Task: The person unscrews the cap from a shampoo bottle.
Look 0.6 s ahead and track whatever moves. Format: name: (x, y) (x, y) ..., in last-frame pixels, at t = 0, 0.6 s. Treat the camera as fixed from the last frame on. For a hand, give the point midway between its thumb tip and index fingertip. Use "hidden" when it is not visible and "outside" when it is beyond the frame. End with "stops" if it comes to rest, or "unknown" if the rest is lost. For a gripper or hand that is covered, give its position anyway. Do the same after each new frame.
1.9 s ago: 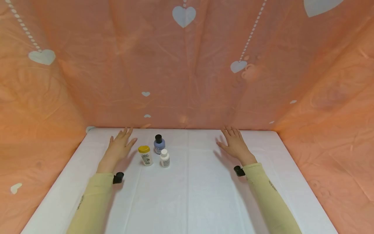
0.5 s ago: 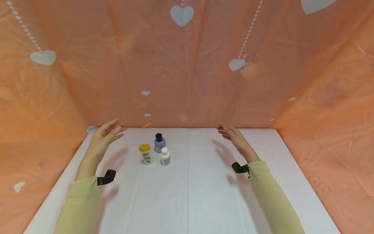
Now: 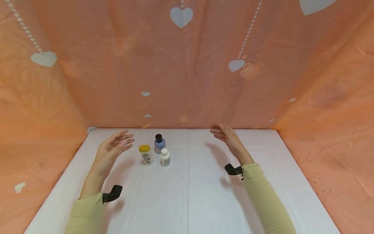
left hand: (124, 138) (151, 162)
right hand: (213, 125) (200, 133)

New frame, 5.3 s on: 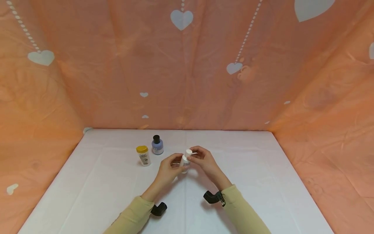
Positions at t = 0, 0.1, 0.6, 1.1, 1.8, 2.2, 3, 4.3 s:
left hand: (184, 162) (185, 162) (187, 161) (189, 159) (191, 160) stops

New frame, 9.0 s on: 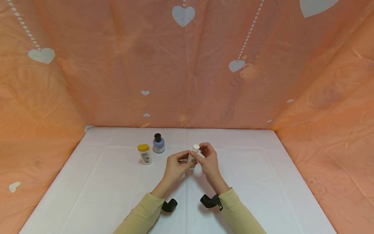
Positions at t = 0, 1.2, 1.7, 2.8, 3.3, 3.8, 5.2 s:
small white bottle: (192, 158) (193, 158) (192, 157) (190, 158) (188, 154) (189, 147) (195, 141)
small white screw cap: (196, 148) (195, 147) (195, 147) (201, 142) (206, 145) (208, 147) (211, 142)
left hand: (192, 157) (192, 157) (191, 157) (189, 158) (187, 154) (188, 148) (195, 141)
right hand: (192, 150) (192, 149) (191, 149) (198, 144) (203, 146) (206, 148) (208, 144)

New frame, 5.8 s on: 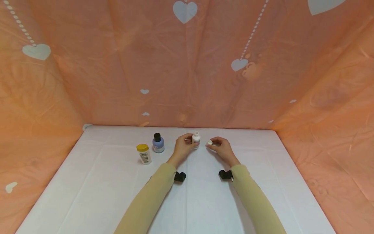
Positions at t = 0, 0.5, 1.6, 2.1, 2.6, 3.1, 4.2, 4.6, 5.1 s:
left hand: (195, 140) (195, 140) (195, 140) (194, 141) (188, 142) (185, 147) (170, 161) (152, 169) (128, 168)
right hand: (206, 144) (205, 144) (205, 145) (205, 145) (209, 143) (213, 144) (188, 148) (181, 149) (172, 148)

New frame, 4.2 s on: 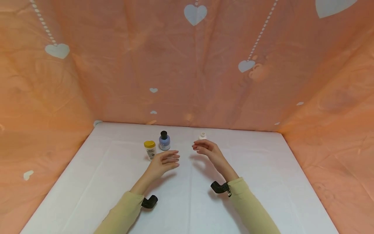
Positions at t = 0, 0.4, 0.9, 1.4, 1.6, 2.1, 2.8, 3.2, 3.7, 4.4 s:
cream bottle with yellow cap: (151, 150) (151, 150) (151, 150) (151, 150) (151, 150) (151, 150) (151, 151) (151, 151) (151, 151) (158, 151)
left hand: (176, 158) (158, 165) (136, 163) (137, 158) (140, 155) (145, 153) (147, 152) (149, 152) (149, 152) (157, 152)
right hand: (194, 146) (187, 147) (178, 146) (167, 148) (165, 148) (159, 146) (154, 144) (152, 145) (150, 145) (156, 145)

